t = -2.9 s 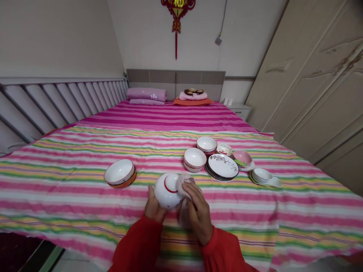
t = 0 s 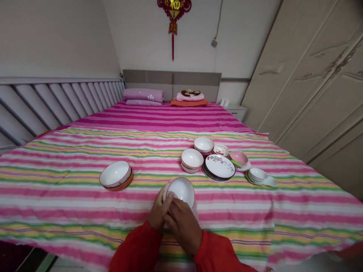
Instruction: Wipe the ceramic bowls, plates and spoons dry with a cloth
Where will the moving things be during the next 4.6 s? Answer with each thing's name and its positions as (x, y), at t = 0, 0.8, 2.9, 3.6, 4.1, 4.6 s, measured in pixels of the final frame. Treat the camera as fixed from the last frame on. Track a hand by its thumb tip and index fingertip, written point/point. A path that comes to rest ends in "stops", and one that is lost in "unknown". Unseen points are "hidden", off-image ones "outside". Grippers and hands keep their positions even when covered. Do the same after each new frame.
white bowl with red foot ring: (180, 194) (177, 192) (193, 157) stops
white bowl with red foot ring: (115, 174) (115, 174) (115, 174) (115, 173) (124, 166) (176, 189)
pale pink cloth: (172, 200) (187, 205) (204, 184) (201, 207) (191, 203) (181, 212)
left hand: (171, 191)/(171, 184) (169, 187)/(169, 184) (112, 177)/(104, 182) (107, 182)/(107, 181) (118, 174)/(117, 170) (168, 194)/(169, 191)
right hand: (167, 215)/(163, 199) (183, 209)/(188, 212) (202, 160)/(201, 169) (196, 182)/(204, 194) (192, 185)/(191, 188) (187, 179)/(176, 181)

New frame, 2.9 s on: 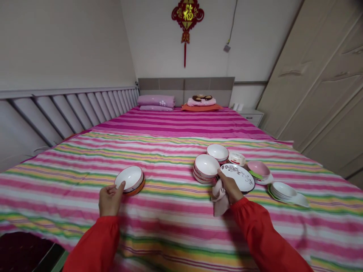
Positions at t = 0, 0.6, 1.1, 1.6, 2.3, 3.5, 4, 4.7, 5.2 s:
white bowl with red foot ring: (129, 178) (130, 178) (139, 172) (189, 200) (187, 200) (186, 202) (186, 203) (188, 205) (188, 217)
pale pink cloth: (220, 197) (217, 224) (206, 218) (195, 227) (198, 223) (192, 236) (190, 194) (190, 217) (196, 194)
left hand: (126, 182)/(118, 186) (121, 187)/(122, 186) (132, 181)/(131, 176) (181, 204)/(181, 201) (198, 219)/(198, 215) (176, 192)/(185, 187) unknown
right hand: (217, 170)/(216, 179) (212, 194)/(220, 209) (207, 198)/(205, 200) (201, 190)/(190, 192) (202, 193)/(197, 192) (203, 198)/(201, 187) (184, 210)/(180, 193) (187, 231)/(179, 224) (199, 206)/(189, 196)

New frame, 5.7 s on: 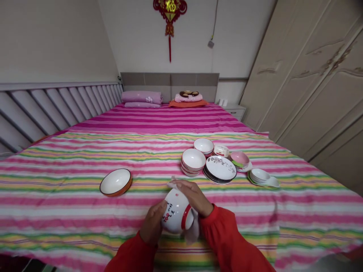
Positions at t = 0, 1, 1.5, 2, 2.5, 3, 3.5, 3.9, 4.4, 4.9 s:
white bowl with red foot ring: (177, 211) (171, 206) (173, 207) (176, 191) (171, 203) (170, 202) (171, 201) (175, 202) stops
pale pink cloth: (191, 225) (176, 206) (192, 231) (184, 221) (174, 203) (173, 201) (173, 201) (172, 202) (175, 199) (176, 233)
left hand: (167, 200)/(175, 200) (168, 198)/(172, 205) (157, 192)/(170, 187) (162, 193)/(162, 185) (166, 196)/(161, 185) (165, 194)/(153, 183) (164, 193)/(154, 183) (168, 198)/(161, 186) (165, 193)/(167, 187) (163, 192)/(167, 188)
right hand: (178, 184)/(169, 183) (173, 190)/(167, 180) (185, 185)/(174, 194) (173, 197)/(172, 197) (171, 218)/(163, 213) (169, 218)/(161, 211) (169, 218)/(162, 211) (166, 226)/(159, 206) (171, 223)/(162, 203) (167, 229)/(161, 225)

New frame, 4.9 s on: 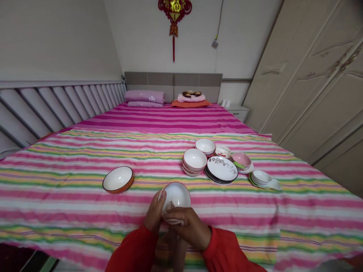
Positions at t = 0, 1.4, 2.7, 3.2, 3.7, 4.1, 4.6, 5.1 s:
white bowl with red foot ring: (176, 200) (176, 205) (179, 200) (180, 200) (177, 199) (177, 199) (181, 194) (169, 158)
pale pink cloth: (176, 230) (189, 216) (179, 218) (187, 215) (177, 223) (178, 227) (190, 220) (185, 213)
left hand: (164, 190)/(168, 187) (178, 208)/(174, 185) (167, 203)/(162, 193) (175, 200)/(170, 188) (166, 200)/(161, 193) (163, 196)/(162, 193) (174, 196)/(172, 193) (164, 161)/(165, 162)
right hand: (167, 226)/(161, 222) (186, 200)/(180, 188) (185, 193)/(181, 188) (186, 194)/(187, 183) (179, 200)/(173, 198) (181, 206)/(179, 213) (189, 199)/(193, 211) (188, 190)/(188, 198)

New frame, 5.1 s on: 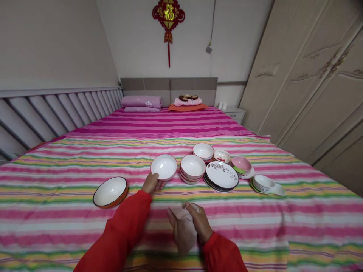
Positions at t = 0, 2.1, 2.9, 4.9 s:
orange bowl with white inside: (111, 193) hidden (173, 229) hidden
pale pink cloth: (183, 229) (173, 221) (169, 225) (169, 237)
right hand: (187, 202)/(186, 211) (173, 220)/(170, 211) (167, 251)/(158, 238) (163, 266)/(156, 240)

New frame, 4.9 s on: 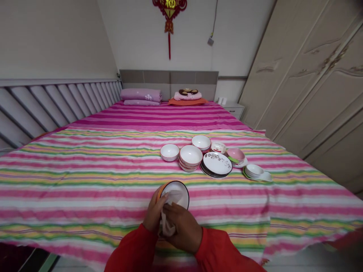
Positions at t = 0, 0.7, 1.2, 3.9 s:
pale pink cloth: (170, 210) (186, 199) (191, 186) (177, 193)
right hand: (164, 231)/(159, 212) (174, 213)/(170, 201) (188, 182)/(187, 183) (186, 205)/(182, 190)

